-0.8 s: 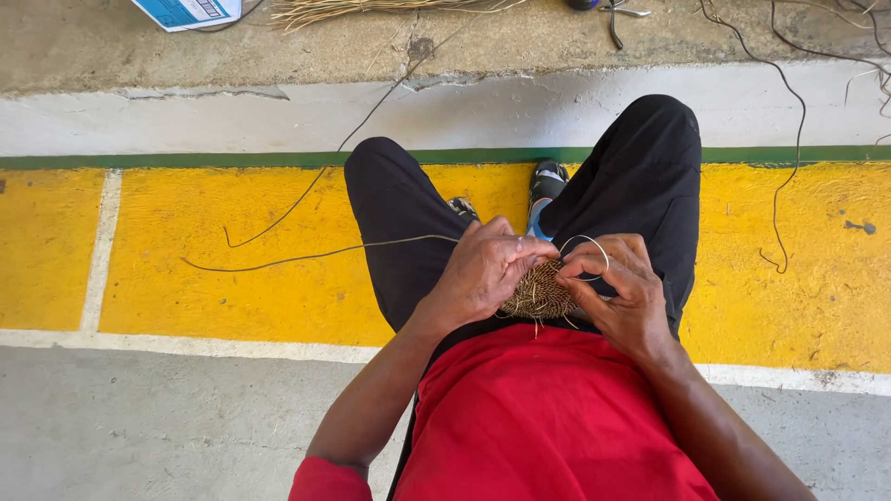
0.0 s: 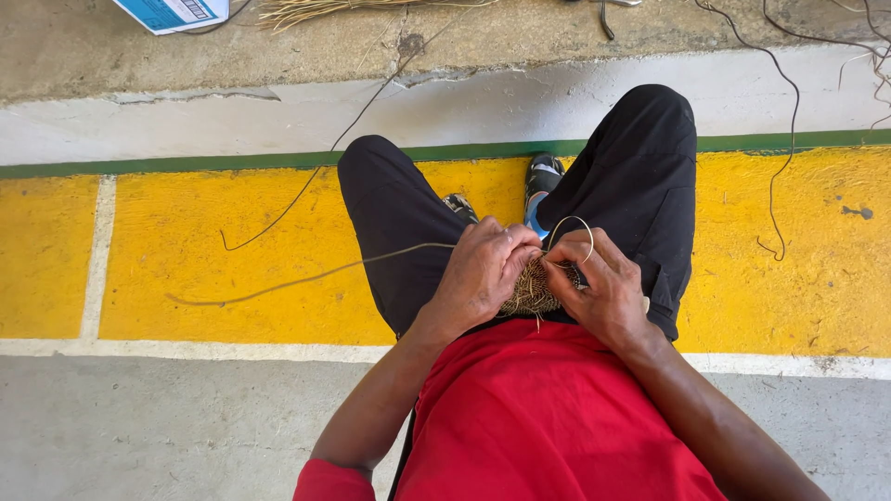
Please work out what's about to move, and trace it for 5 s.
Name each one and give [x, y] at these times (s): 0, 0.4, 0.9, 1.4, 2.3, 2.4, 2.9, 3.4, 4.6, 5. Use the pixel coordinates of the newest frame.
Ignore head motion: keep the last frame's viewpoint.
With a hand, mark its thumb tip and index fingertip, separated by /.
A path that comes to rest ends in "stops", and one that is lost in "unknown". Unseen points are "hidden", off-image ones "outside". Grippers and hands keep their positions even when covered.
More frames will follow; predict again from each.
small woven basket piece: [529, 289] [526, 290] [540, 296] [540, 292] [539, 284] [540, 280] [542, 279] [535, 279] [504, 254] [521, 278]
pale weaving strip: [579, 221] [565, 225] [558, 264] [553, 231] [591, 239] [597, 241] [577, 210] [573, 213] [533, 178] [554, 214]
left hand: [538, 254]/[539, 244] [533, 256]/[530, 253] [532, 280]/[523, 267] [531, 279]/[530, 279] [523, 253]/[530, 250] [522, 254]/[532, 246] [528, 247]/[544, 234] [531, 247]/[541, 235] [492, 229]/[481, 224] [519, 261]/[500, 248]
right hand: [547, 266]/[554, 257] [541, 270]/[549, 262] [559, 270]/[551, 255] [582, 181]/[573, 170] [578, 189]/[567, 182] [604, 258]/[588, 221] [566, 257]/[565, 244] [550, 259]/[560, 245] [586, 322]/[589, 296] [603, 333]/[606, 295]

